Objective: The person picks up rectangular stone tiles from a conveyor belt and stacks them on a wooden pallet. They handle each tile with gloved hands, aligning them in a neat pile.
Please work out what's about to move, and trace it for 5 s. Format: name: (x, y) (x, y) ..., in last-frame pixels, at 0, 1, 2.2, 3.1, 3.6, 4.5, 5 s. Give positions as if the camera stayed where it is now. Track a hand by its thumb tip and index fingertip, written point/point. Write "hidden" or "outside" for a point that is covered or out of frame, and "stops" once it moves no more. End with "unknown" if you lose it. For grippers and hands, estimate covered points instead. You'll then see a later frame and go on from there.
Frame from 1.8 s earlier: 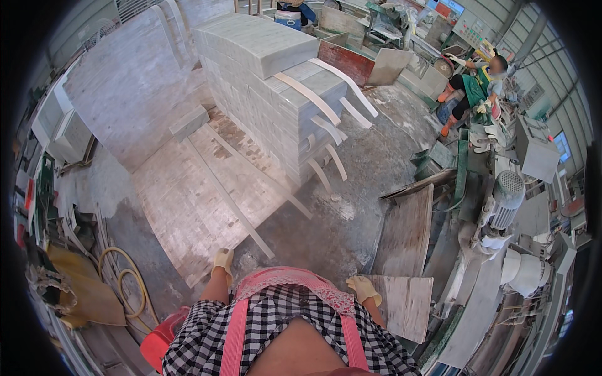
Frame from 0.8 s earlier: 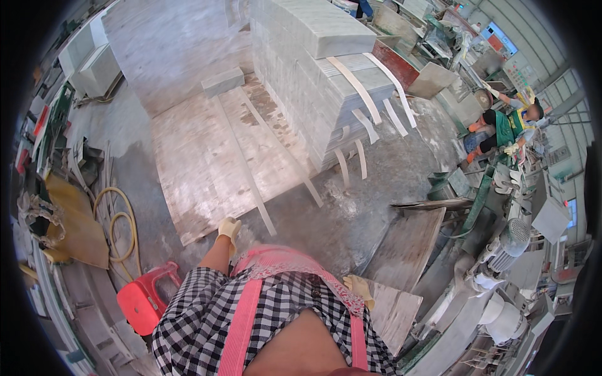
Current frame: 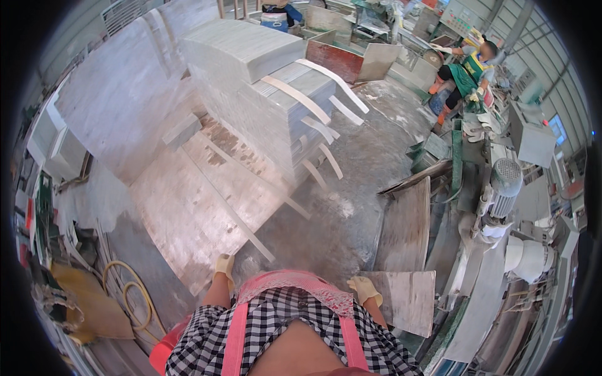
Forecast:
left hand: (232, 255)/(230, 256) (237, 244)/(235, 244) (238, 256)/(236, 256) (250, 235)/(246, 230) (259, 243)/(253, 239) (222, 260)/(222, 263) (222, 262)/(221, 263)
right hand: (354, 277)/(350, 278) (342, 281)/(338, 281) (356, 273)/(352, 276) (339, 299)/(336, 300) (366, 276)/(361, 277) (353, 283)/(350, 284) (350, 288)/(347, 289)

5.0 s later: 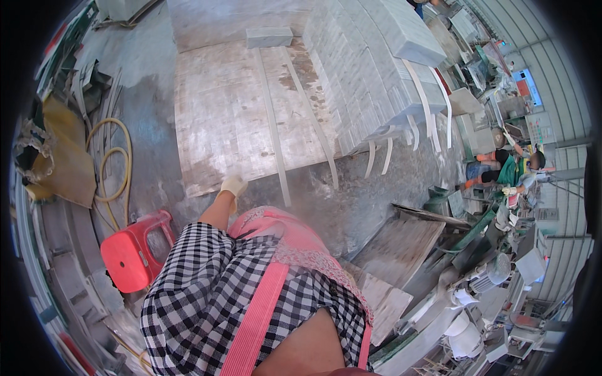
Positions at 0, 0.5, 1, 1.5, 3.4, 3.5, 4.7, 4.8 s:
left hand: (246, 183)/(241, 181) (251, 183)/(246, 184) (252, 183)/(246, 185) (249, 182)/(245, 183) (279, 177)/(274, 172) (284, 179)/(279, 174) (396, 337)/(394, 340) (397, 342)/(396, 345)
right hand: (341, 271)/(336, 269) (337, 277)/(333, 275) (338, 277)/(333, 275) (335, 276)/(331, 274) (295, 313)/(293, 311) (293, 317)/(292, 315) (291, 356)/(292, 349) (306, 366)/(305, 359)

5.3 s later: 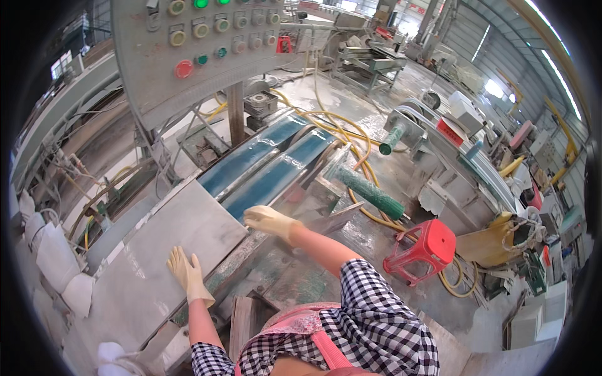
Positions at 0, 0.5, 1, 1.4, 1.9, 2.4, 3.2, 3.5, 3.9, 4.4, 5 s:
bunch of grey stone tiles: (213, 211) (212, 216) (198, 208) (202, 206) (203, 204) (203, 202) (186, 220) (189, 215) (183, 219) (185, 217) (188, 215)
left hand: (191, 256)/(178, 247) (191, 259)/(178, 249) (192, 259)/(179, 249) (192, 254)/(178, 246) (201, 220)/(179, 212) (189, 210)/(176, 206) (184, 232)/(161, 225) (186, 236)/(165, 230) (153, 236)/(155, 227) (165, 251)/(146, 244) (167, 251)/(153, 248)
right hand: (244, 221)/(243, 210) (210, 205)/(211, 197) (200, 220)/(194, 201) (219, 217)/(212, 214) (220, 220)/(215, 218) (222, 216)/(216, 215) (199, 221)/(198, 233) (202, 223)/(201, 232) (199, 232)/(201, 231) (200, 228)/(203, 230) (205, 226)/(208, 224)

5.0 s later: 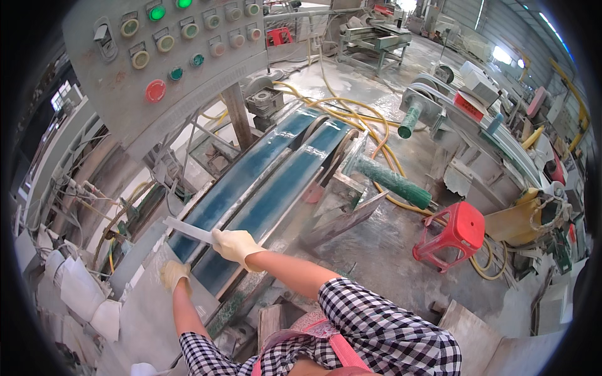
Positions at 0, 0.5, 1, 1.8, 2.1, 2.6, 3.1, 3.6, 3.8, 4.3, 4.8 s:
bunch of grey stone tiles: (198, 234) (197, 229) (202, 232) (204, 230) (205, 228) (207, 230) (225, 263) (223, 258) (225, 258) (228, 253) (227, 248)
grey stone tile: (183, 282) (191, 265) hidden hidden hidden hidden hidden hidden hidden hidden hidden
grey stone tile: hidden hidden (176, 291) (167, 293) (203, 248) hidden hidden hidden hidden hidden hidden
left hand: (185, 268)/(171, 267) (171, 261)/(171, 262) (181, 269)/(162, 265) (161, 278)/(159, 277) (188, 244)/(187, 243) (185, 218)/(184, 203) (212, 280)/(200, 271) (201, 292)/(186, 277) (205, 289)/(185, 277) (211, 289)/(194, 279) (213, 288)/(197, 276)
right hand: (218, 243)/(220, 240) (216, 242)/(221, 231) (223, 245)/(222, 225) (226, 240)/(225, 222) (220, 242)/(224, 218) (230, 245)/(232, 228) (240, 253)/(231, 235) (252, 240)/(254, 201) (257, 238)/(253, 210) (262, 241)/(254, 217) (266, 231)/(259, 200)

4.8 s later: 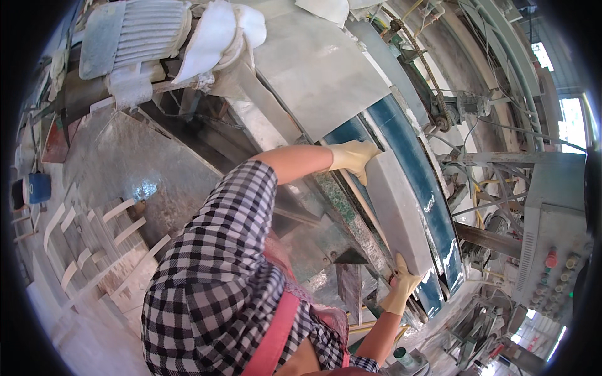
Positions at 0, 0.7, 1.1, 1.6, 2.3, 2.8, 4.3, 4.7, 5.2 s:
bunch of grey stone tiles: (397, 211) (243, 283) (169, 321) (110, 341) (52, 290) (53, 287) stops
left hand: (363, 182)/(377, 164) (212, 301)/(206, 277) (176, 339)/(172, 327) (135, 349)/(128, 338) (75, 301)/(72, 306) (70, 299)/(74, 304) (73, 320)/(72, 311) (70, 319)/(70, 309) (64, 313)/(69, 307)
right hand: (398, 254)/(423, 251) (296, 274)/(294, 264) (189, 297)/(184, 279) (95, 316)/(88, 299) (45, 257)/(40, 253) (48, 251)/(40, 243) (48, 237)/(39, 231) (37, 236)/(44, 236) (40, 244)/(45, 237)

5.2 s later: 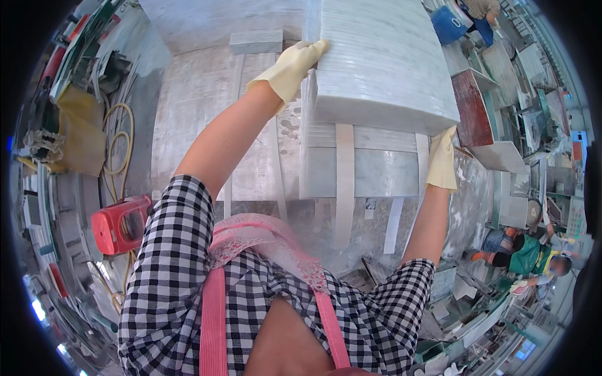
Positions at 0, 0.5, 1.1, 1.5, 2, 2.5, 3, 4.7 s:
bunch of grey stone tiles: (386, 112) (381, 112) (368, 119) (368, 121) (371, 118) (388, 120) (388, 120) hidden
left hand: (328, 43)/(324, 50) (305, 78)/(325, 80) (290, 71)/(305, 74) (286, 71)/(303, 71) (288, 78)/(297, 75) (175, 204)/(173, 207) (194, 194)/(196, 185) (192, 220)/(192, 213)
right hand: (451, 122)/(440, 119) (448, 126)/(436, 125) (431, 128)/(445, 120) (441, 120)/(430, 113) (447, 128)/(436, 121) (327, 293)/(327, 291) (278, 286)/(277, 280) (248, 334)/(249, 329)

